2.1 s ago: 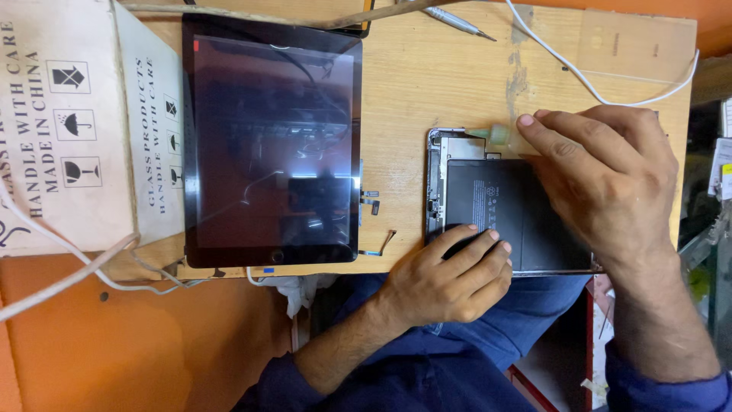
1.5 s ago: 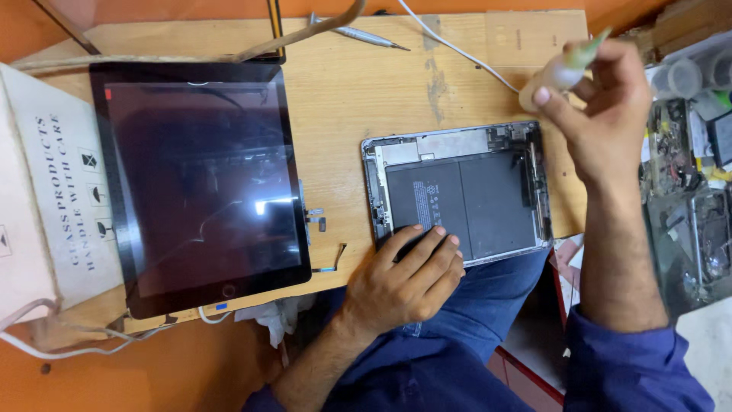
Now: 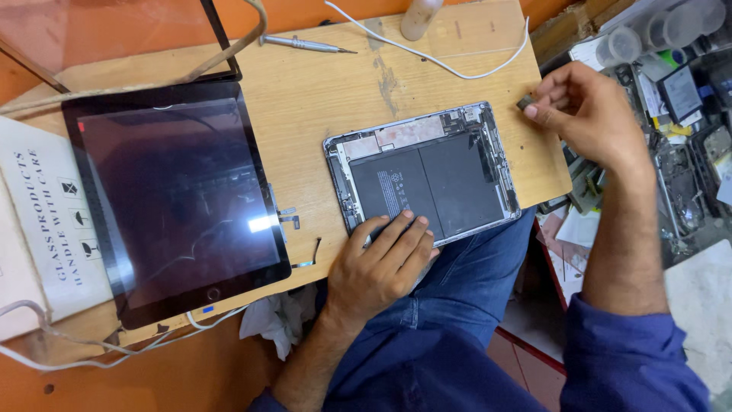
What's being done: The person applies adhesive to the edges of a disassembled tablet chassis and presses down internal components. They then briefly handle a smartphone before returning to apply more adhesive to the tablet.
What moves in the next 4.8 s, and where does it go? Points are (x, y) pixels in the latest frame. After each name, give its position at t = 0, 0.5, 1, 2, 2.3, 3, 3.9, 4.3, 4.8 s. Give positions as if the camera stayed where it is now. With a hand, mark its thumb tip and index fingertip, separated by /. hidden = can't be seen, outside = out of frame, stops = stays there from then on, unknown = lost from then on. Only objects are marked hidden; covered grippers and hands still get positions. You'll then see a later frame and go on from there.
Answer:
small dark metal blade: (525, 103) (487, 101) (490, 102) (464, 113) (464, 115) (437, 117) (481, 106) (458, 119) (443, 124)
right hand: (526, 110)/(537, 94) (494, 103)/(502, 97) (494, 98)/(506, 97) (468, 101)/(480, 104) (463, 103)/(474, 105) (439, 106)/(447, 108) (486, 109)/(496, 101) (468, 109)/(476, 108) (445, 108)/(451, 111)

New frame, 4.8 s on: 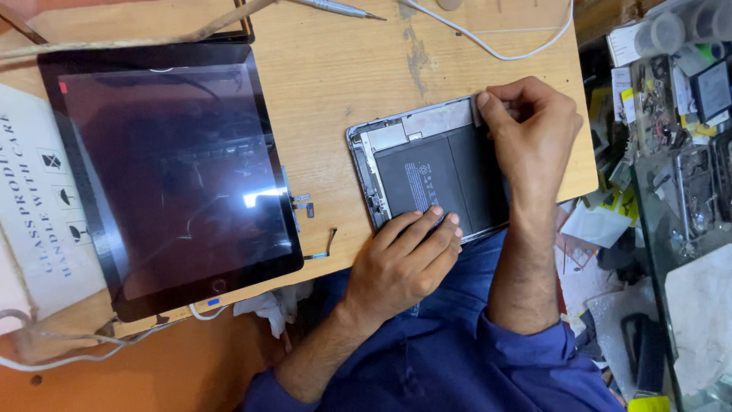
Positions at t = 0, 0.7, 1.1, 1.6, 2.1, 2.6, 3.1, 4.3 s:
small dark metal blade: (476, 109) (464, 110) (424, 121) (371, 135) (357, 136) (344, 132) (336, 129) (332, 136)
left hand: (454, 247)/(455, 235) (453, 249)/(453, 240) (480, 298)/(475, 281) (414, 411)/(419, 409) (431, 273)/(429, 254) (414, 265)/(414, 256) (414, 262)/(412, 256) (412, 268)/(414, 258)
right hand: (481, 91)/(487, 94) (471, 94)/(477, 100) (433, 104)/(443, 110) (372, 116)/(384, 120) (357, 114)/(370, 121) (344, 118)/(354, 117) (343, 128)/(342, 114) (338, 138)/(339, 123)

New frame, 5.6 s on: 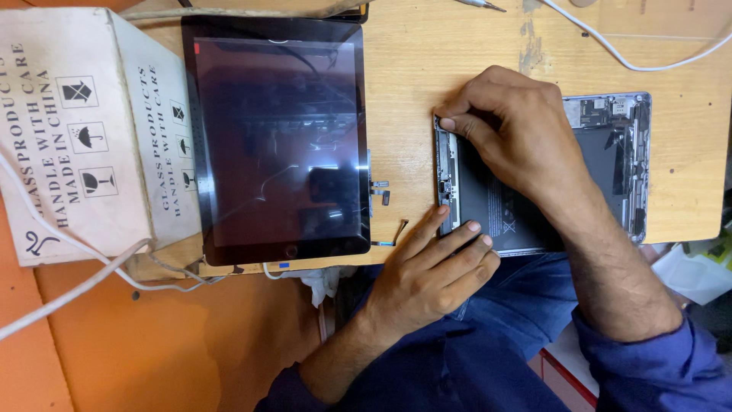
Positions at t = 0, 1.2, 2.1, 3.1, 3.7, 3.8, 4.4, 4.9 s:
small dark metal blade: (439, 122) (435, 124) (436, 151) (432, 133) (432, 142) (432, 133) (433, 121) (433, 142)
right hand: (444, 123)/(449, 112) (440, 126)/(446, 117) (443, 151)/(445, 140) (437, 135)/(445, 126) (436, 143)/(443, 130) (435, 137)/(445, 128) (442, 123)/(449, 118) (434, 143)/(442, 132)

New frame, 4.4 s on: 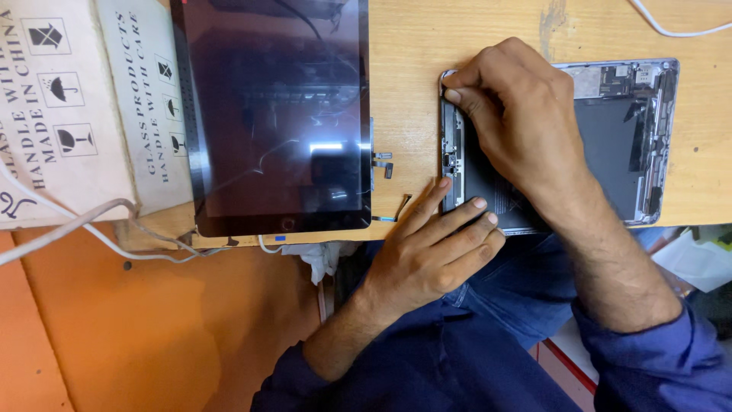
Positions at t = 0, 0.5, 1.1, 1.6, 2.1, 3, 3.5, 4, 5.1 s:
small dark metal blade: (445, 90) (444, 114) (443, 105) (441, 131) (454, 101) (450, 97) (450, 96) (450, 98) (444, 123)
left hand: (490, 243)/(493, 235) (492, 244)/(495, 239) (492, 242)/(495, 236) (491, 242)/(494, 234) (462, 245)/(467, 232) (447, 236)/(446, 227) stops
right hand: (455, 94)/(463, 88) (445, 115)/(455, 103) (445, 109)/(455, 96) (443, 135)/(446, 117) (460, 102)/(462, 85) (454, 96)/(459, 91) (453, 94)/(457, 88) (453, 93)/(454, 87) (445, 125)/(450, 111)

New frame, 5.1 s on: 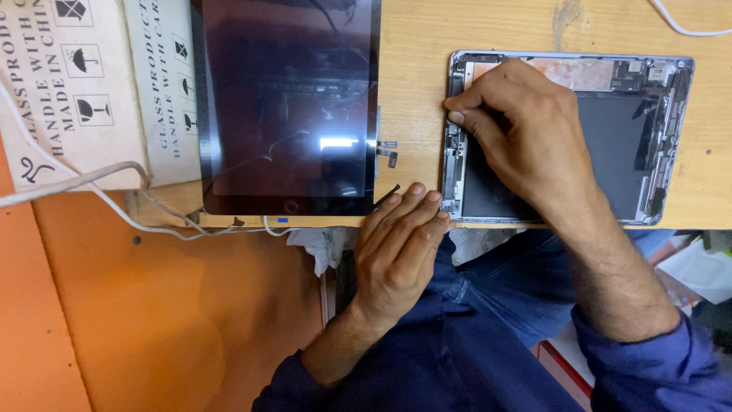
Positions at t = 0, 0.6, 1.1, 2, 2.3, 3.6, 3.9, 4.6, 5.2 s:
small dark metal blade: (450, 112) (449, 112) (449, 115) (447, 118) (449, 107) (450, 95) (450, 99) (455, 107) (453, 115)
right hand: (450, 115)/(456, 101) (453, 114)/(458, 102) (449, 117)/(458, 108) (449, 124)/(452, 110) (456, 110)/(459, 99) (460, 96)/(461, 84) (457, 95)/(462, 86) (459, 109)/(461, 89) (456, 121)/(456, 101)

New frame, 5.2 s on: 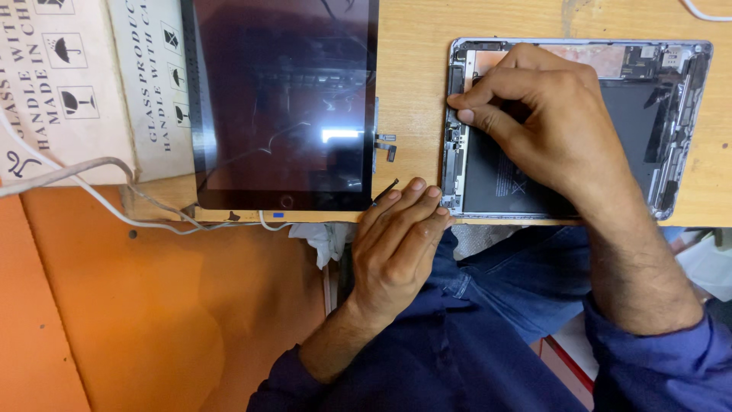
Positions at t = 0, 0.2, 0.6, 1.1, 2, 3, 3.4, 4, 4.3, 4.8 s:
small dark metal blade: (456, 111) (461, 97) (457, 99) (453, 111) (451, 113) (449, 105) (445, 113) (458, 101) (623, 123) (677, 122)
left hand: (447, 220)/(445, 214) (449, 222)/(446, 212) (448, 224)/(445, 214) (449, 224)/(445, 214) (448, 223)/(446, 215) (446, 221)/(443, 212) (447, 223)/(443, 212) (458, 210)/(446, 193) (443, 139)/(447, 134) (436, 135)/(438, 139)
right hand: (460, 117)/(460, 97) (469, 99)/(468, 80) (470, 103)/(471, 83) (458, 116)/(454, 98) (448, 115)/(453, 105) (457, 108)/(456, 92) (448, 115)/(446, 101) (464, 97)/(461, 84) (635, 118)/(647, 111) (695, 117)/(707, 122)

